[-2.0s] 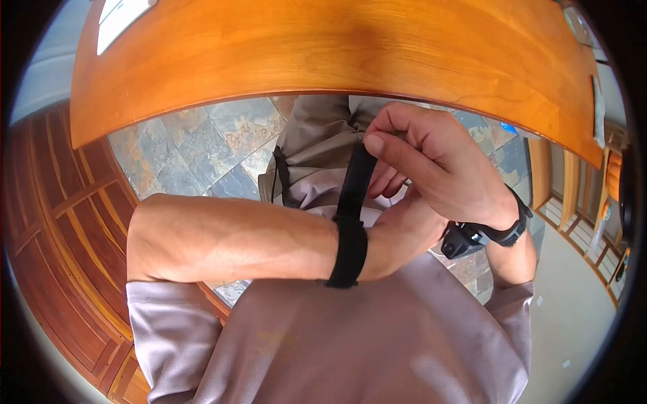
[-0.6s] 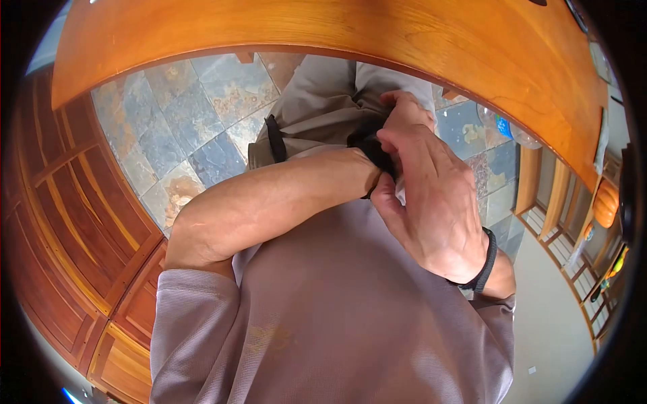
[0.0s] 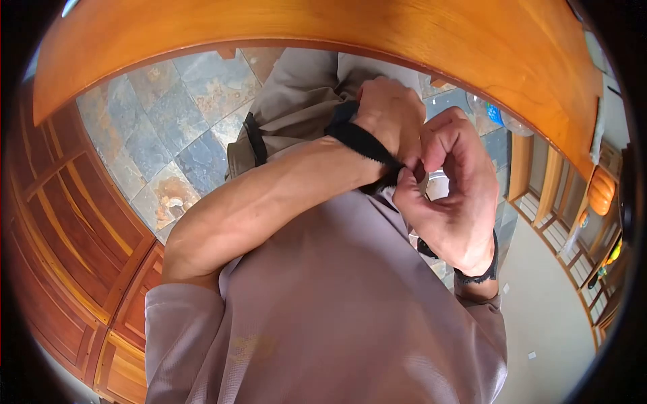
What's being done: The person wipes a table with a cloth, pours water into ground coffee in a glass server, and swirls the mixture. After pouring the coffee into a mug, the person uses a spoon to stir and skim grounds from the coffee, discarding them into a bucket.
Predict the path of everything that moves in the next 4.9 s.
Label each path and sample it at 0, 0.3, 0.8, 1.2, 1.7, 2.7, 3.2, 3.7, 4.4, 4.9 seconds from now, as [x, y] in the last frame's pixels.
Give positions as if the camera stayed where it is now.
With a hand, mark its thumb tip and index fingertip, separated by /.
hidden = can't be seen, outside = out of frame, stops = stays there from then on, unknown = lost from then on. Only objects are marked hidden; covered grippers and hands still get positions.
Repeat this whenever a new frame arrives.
left hand: [404, 141]/[394, 132] [406, 149]/[398, 136] [428, 131]/[414, 132] [430, 141]/[426, 137] [433, 98]/[414, 81] [326, 273]/[333, 295] [406, 262]/[420, 272] [492, 195]/[478, 203] unknown
right hand: [414, 175]/[428, 165] [416, 177]/[435, 169] [372, 183]/[366, 140] [397, 193]/[400, 161] [384, 137]/[370, 132] [381, 185]/[377, 158] [372, 207]/[371, 166] [593, 239]/[578, 124] unknown

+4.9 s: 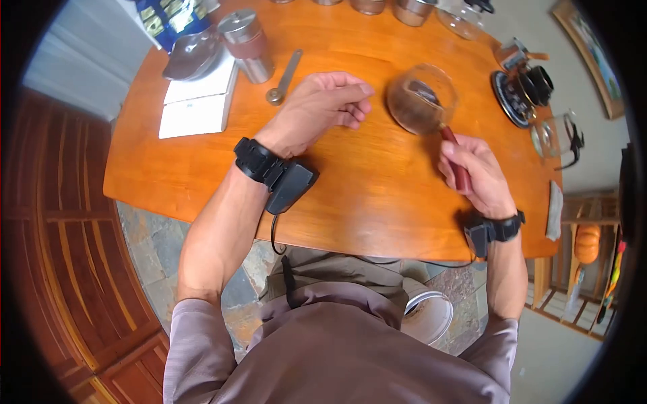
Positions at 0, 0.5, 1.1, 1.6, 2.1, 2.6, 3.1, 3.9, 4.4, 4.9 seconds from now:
glass coffee server with red-brown handle: [422, 100] [421, 86] [429, 85] [426, 90] [435, 84] [428, 82] [431, 88] [431, 97] [442, 94] [444, 88]
left hand: [366, 87]/[372, 96] [354, 76]/[367, 85] [356, 79]/[368, 85] stops
right hand: [442, 140]/[444, 157] [456, 128]/[451, 145] [456, 129]/[450, 144] [455, 129]/[447, 144] [456, 126]/[446, 137] [452, 129]/[443, 139] [467, 126]/[456, 141] [470, 130]/[454, 148] [475, 127]/[451, 145] [475, 129]/[453, 143]

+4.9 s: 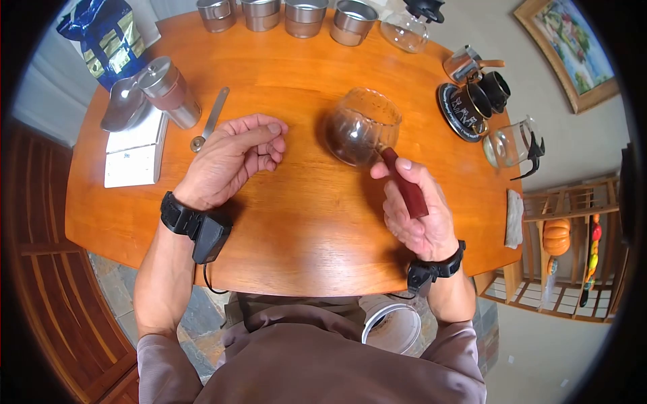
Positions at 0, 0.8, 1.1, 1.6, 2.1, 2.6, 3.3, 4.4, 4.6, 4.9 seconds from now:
glass coffee server with red-brown handle: [362, 127] [356, 137] [361, 129] [360, 140] [365, 141] [366, 124] [390, 197] stops
left hand: [274, 124]/[283, 130] [270, 122]/[279, 128] [270, 123]/[278, 129] [272, 123]/[280, 129] [272, 125]/[280, 131] [274, 125]/[283, 131] [281, 306]/[297, 299] [280, 240]/[281, 230] [282, 237]/[282, 226] unknown
right hand: [405, 164]/[379, 182] [409, 163]/[375, 182] [404, 160]/[373, 176] [405, 161]/[376, 180] [406, 169]/[376, 189] [403, 157]/[374, 173] [422, 268]/[425, 257] [331, 246]/[332, 231] [322, 254]/[324, 237] [324, 296]/[317, 270]

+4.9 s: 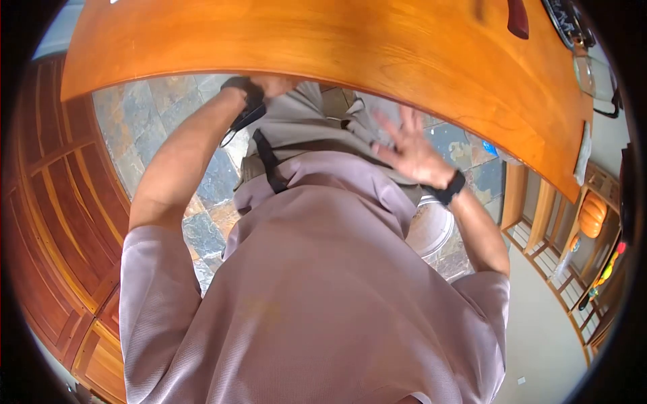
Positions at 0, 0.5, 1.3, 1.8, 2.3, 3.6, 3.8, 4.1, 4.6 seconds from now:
glass coffee server with red-brown handle: [518, 17] [518, 17] [518, 17] [518, 17] [518, 17] [518, 17] [518, 17] [518, 17] outside
right hand: [378, 150]/[376, 117] [400, 101]/[404, 87] [419, 175]/[421, 165] [399, 251]/[403, 222] [388, 267]/[375, 246] [426, 235]/[425, 216] [534, 203]/[543, 144] [539, 21]/[505, 24] outside/[504, 4]

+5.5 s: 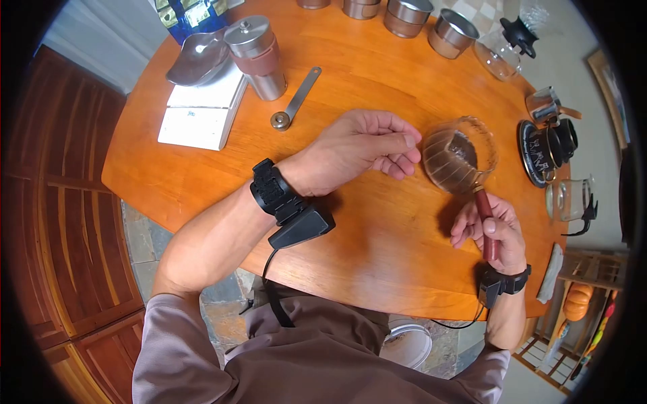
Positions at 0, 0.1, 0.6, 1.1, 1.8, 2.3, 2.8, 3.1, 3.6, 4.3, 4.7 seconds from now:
glass coffee server with red-brown handle: [459, 156] [456, 154] [461, 161] [453, 157] [457, 157] [451, 175] [457, 168] [457, 170] [444, 171] [450, 179] [440, 196]
right hand: [490, 220]/[470, 214] [487, 221]/[469, 216] [494, 222]/[476, 226] [493, 220]/[474, 226] [495, 219]/[470, 224] [495, 229]/[469, 233] [497, 225]/[476, 234] [497, 227]/[473, 238] [496, 220]/[476, 241] [498, 230]/[476, 251] [490, 239]/[472, 259]

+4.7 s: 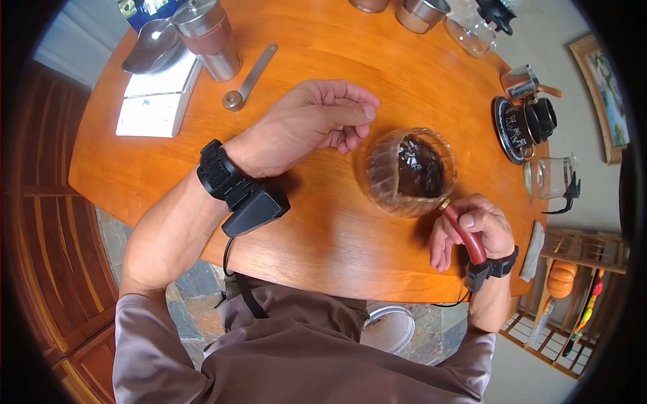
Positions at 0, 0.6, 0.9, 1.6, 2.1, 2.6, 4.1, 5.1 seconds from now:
glass coffee server with red-brown handle: [409, 172] [404, 155] [426, 147] [426, 152] [416, 153] [435, 171] [419, 179] [414, 183]
right hand: [468, 217]/[449, 239] [447, 202]/[453, 194] [455, 199]/[459, 204] [445, 212]/[450, 220] [433, 220]/[442, 229] [458, 235]/[476, 244] [466, 228]/[473, 250] [452, 243]/[449, 256]

